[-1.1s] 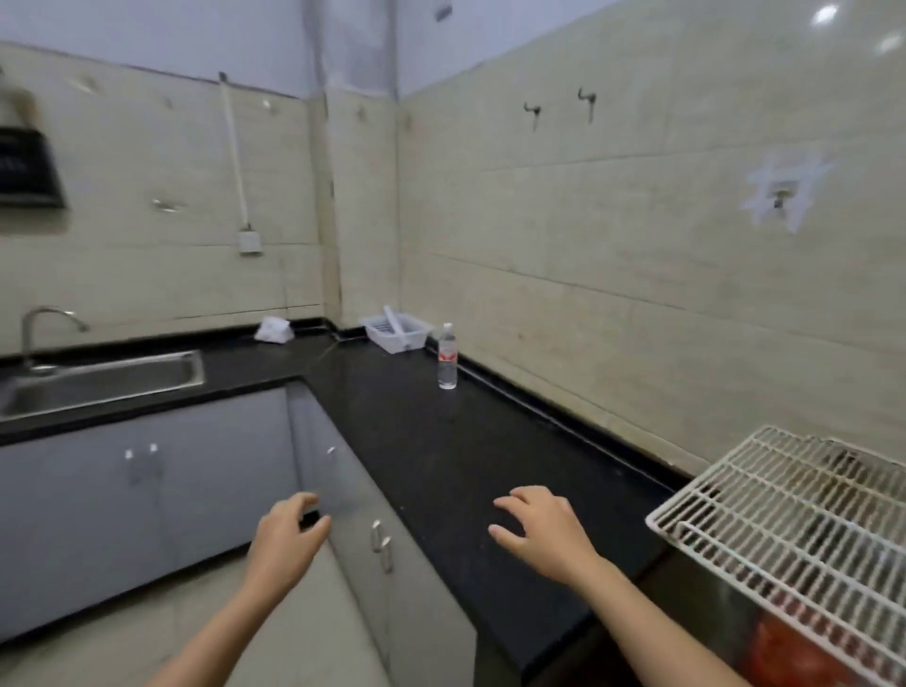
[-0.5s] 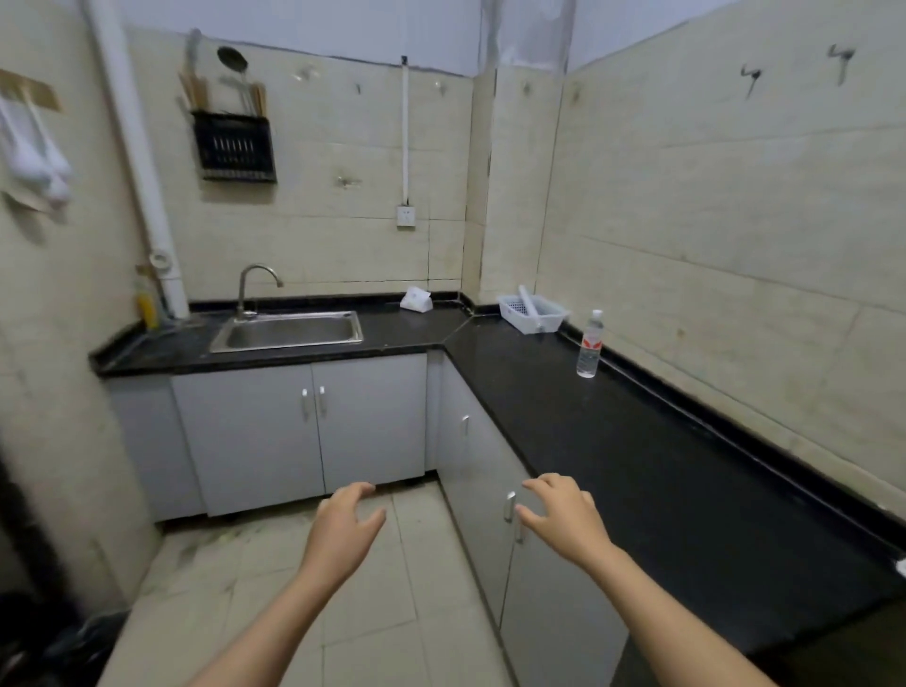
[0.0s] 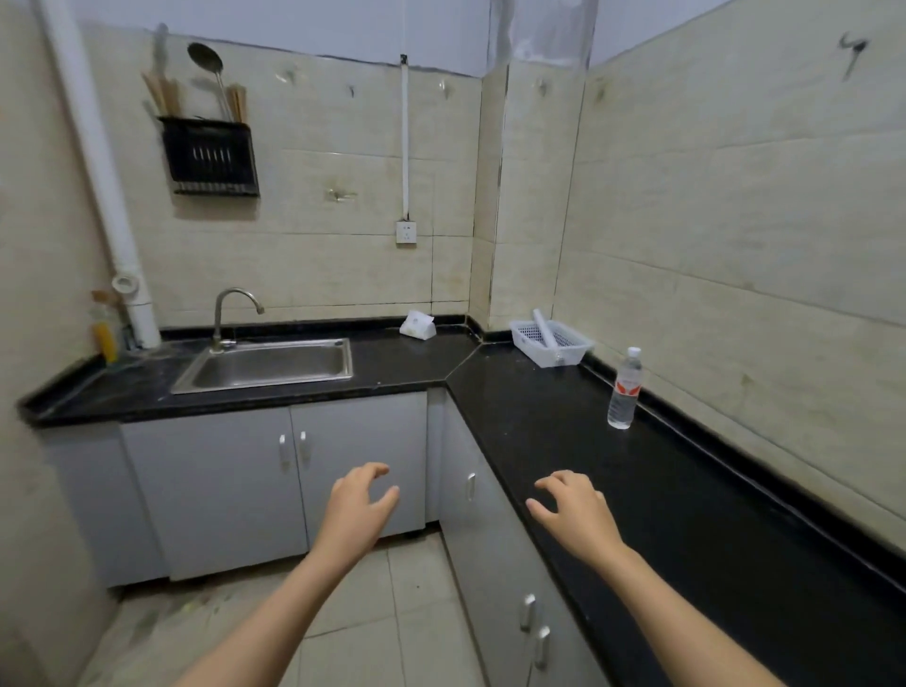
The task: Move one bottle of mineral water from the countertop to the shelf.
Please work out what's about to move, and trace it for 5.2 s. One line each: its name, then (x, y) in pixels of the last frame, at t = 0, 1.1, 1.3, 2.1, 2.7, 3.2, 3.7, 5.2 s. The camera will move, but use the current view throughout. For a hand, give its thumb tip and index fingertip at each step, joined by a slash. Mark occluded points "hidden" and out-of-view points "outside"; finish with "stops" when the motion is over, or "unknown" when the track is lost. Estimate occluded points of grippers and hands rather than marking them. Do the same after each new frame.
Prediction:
clear water bottle with red label and white cap: (624, 391) (624, 391) (624, 391) (594, 385) (530, 471) (428, 678) outside hidden
left hand: (393, 483)/(389, 462) (527, 379)/(528, 378) (541, 373)/(542, 372) (559, 393)/(565, 397) (556, 458)/(568, 466) (531, 620)/(556, 643) outside unknown
right hand: (527, 496)/(534, 477) (601, 412)/(616, 414) (606, 401)/(633, 403) (579, 377)/(605, 395) (527, 466)/(541, 475) (440, 643)/outside outside unknown

